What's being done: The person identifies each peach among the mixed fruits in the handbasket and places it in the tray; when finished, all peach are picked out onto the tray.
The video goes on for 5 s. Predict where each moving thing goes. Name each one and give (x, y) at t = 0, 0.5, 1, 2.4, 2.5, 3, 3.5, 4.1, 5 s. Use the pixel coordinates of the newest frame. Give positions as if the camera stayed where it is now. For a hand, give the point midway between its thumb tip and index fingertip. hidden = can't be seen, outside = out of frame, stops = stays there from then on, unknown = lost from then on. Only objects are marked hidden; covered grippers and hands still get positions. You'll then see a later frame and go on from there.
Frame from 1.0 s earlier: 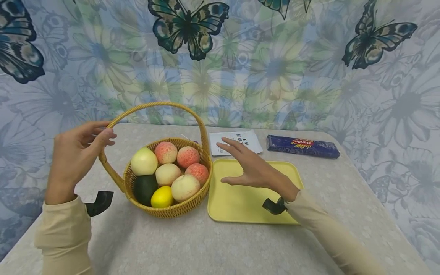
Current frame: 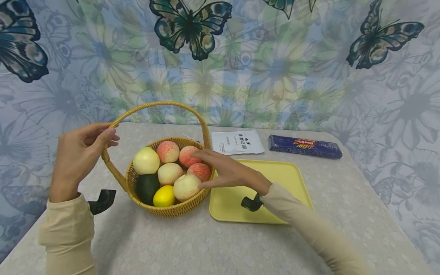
pink and cream peach: (187, 187) (187, 187) (188, 188) (186, 186) (187, 185) (192, 182) (200, 174) (200, 177) (211, 168)
right hand: (189, 171) (182, 183) (179, 186) (178, 183) (179, 182) (182, 180) (192, 171) (193, 174) (205, 164)

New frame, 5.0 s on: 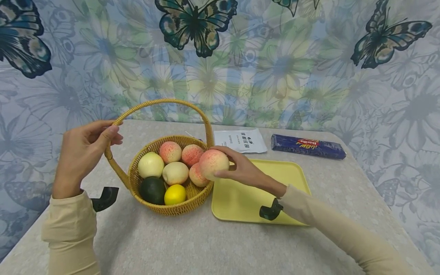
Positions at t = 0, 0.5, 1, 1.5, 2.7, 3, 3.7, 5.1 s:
pink and cream peach: (214, 164) (226, 163) (237, 159) (239, 156) (234, 164) (233, 165) (233, 169) (232, 169)
right hand: (207, 160) (221, 159) (230, 156) (234, 154) (229, 163) (228, 163) (227, 166) (227, 161)

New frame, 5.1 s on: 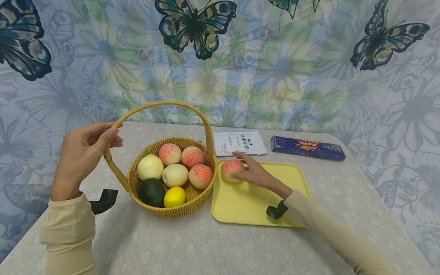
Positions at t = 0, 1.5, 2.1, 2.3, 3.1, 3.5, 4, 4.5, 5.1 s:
pink and cream peach: (201, 176) (201, 176) (200, 175) (199, 175) (200, 175) (199, 174) (199, 172) (199, 172) (200, 164)
right hand: (226, 162) (191, 170) (192, 174) (191, 175) (191, 175) (189, 174) (190, 173) (191, 171) (192, 162)

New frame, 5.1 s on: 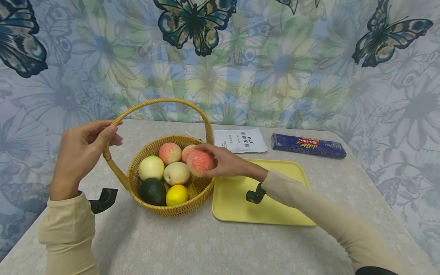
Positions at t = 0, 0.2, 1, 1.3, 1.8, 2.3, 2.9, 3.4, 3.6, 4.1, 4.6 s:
pink and cream peach: (200, 163) (203, 163) (216, 163) (222, 161) (235, 157) (250, 159) (262, 160) (264, 166) (263, 168) stops
right hand: (193, 161) (196, 160) (210, 160) (217, 158) (230, 154) (244, 156) (256, 159) (258, 163) (257, 165) stops

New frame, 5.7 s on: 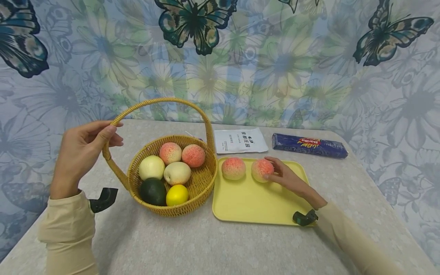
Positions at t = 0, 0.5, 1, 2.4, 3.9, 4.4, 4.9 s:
right hand: (259, 166) (260, 159) (245, 157) (179, 164) (169, 172) stops

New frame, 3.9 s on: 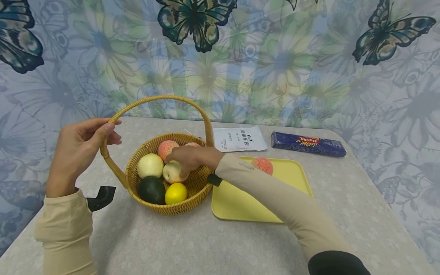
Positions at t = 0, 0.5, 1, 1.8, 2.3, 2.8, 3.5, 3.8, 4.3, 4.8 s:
pink and cream peach: (175, 172) (175, 170) (174, 171) (174, 172) (175, 171) (171, 174) (173, 173) (177, 171) (186, 173) (194, 171)
right hand: (168, 171) (167, 169) (166, 170) (164, 173) (164, 172) (163, 171) (163, 173) (166, 171) (174, 172) (183, 170)

